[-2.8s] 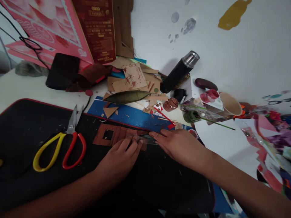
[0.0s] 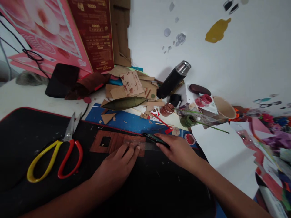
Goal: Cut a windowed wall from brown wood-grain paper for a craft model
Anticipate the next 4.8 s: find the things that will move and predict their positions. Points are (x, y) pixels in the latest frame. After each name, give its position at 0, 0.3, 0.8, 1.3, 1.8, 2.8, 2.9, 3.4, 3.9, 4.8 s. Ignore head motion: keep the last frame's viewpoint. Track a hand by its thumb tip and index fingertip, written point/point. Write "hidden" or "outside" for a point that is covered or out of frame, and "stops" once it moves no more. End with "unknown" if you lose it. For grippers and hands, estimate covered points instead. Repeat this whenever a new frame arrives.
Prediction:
dark green utility knife: (156, 139) (155, 137) (154, 136) (154, 138) (154, 138) (146, 143) stops
right hand: (158, 143)/(153, 135) (158, 142)/(153, 133) (157, 142)/(153, 133) (157, 143)/(153, 134) (157, 143)/(152, 135) (153, 147)/(146, 139) (153, 147)/(146, 139) (152, 147)/(146, 140) (155, 145)/(145, 139) (160, 144)/(147, 138)

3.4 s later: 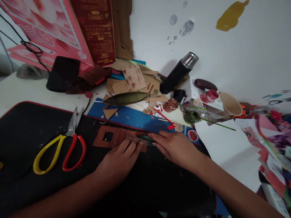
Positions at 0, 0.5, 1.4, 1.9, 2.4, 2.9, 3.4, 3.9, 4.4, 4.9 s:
dark green utility knife: (148, 138) (147, 137) (148, 137) (149, 138) (149, 138) (155, 138) (152, 138) (151, 138) (150, 137) (149, 137)
right hand: (155, 143)/(149, 136) (158, 141)/(148, 135) (163, 140)/(150, 134) (165, 141)/(152, 135) (164, 141)/(152, 135) (165, 143)/(156, 135) (163, 143)/(154, 135) (164, 142)/(153, 135) (162, 141)/(152, 134) (162, 140)/(152, 134)

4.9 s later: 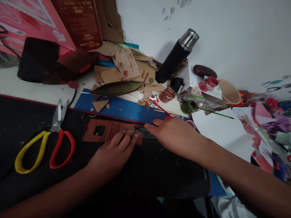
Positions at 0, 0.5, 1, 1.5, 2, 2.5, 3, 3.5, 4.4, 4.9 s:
dark green utility knife: (144, 129) (145, 129) (142, 129) (141, 129) (143, 130) (145, 130) (152, 127) (149, 130) (146, 130) (144, 129)

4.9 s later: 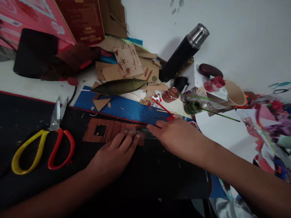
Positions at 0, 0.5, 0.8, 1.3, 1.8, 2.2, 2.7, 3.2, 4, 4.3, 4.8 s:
dark green utility knife: (146, 130) (146, 130) (149, 130) (143, 130) (142, 130) (142, 130) (144, 130) (147, 131) (147, 131) (152, 130) (157, 125)
left hand: (123, 148)/(137, 136) (123, 148)/(137, 137) (124, 148)/(137, 137) (124, 147)/(137, 136) (125, 148)/(138, 137) (123, 147)/(137, 136) (122, 148)/(137, 136) (122, 149)/(137, 137) (123, 148)/(137, 137) (123, 148)/(137, 137) (129, 145)/(137, 137)
right hand: (160, 132)/(150, 128) (160, 133)/(150, 128) (161, 133)/(151, 125) (157, 133)/(145, 127) (156, 133)/(144, 127) (159, 132)/(146, 127) (162, 133)/(148, 127) (165, 135)/(151, 128) (163, 133)/(150, 128) (162, 135)/(153, 127) (158, 131)/(155, 122)

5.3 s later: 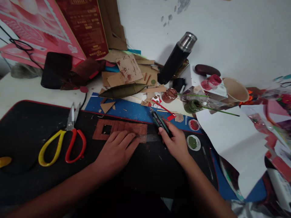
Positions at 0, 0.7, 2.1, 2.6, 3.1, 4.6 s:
dark green utility knife: (160, 123) (161, 122) (154, 125) (154, 127) (154, 129) (155, 124)
clear plastic ruler: (145, 138) (145, 138) (143, 135) (143, 134) (143, 134) (143, 132)
right hand: (161, 128)/(159, 120) (161, 127)/(160, 119) (154, 130)/(150, 120) (156, 132)/(151, 123) (155, 138)/(153, 124) (157, 129)/(154, 120)

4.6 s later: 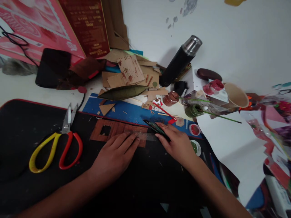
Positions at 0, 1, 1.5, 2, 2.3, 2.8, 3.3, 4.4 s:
dark green utility knife: (156, 128) (157, 129) (156, 130) (148, 133) (147, 132) (145, 132) (144, 132) (149, 133)
right hand: (158, 134)/(155, 124) (158, 135)/(155, 125) (158, 136)/(154, 126) (155, 138)/(150, 129) (154, 137)/(148, 129) (157, 135)/(147, 129) (161, 134)/(148, 129) (165, 138)/(152, 131)

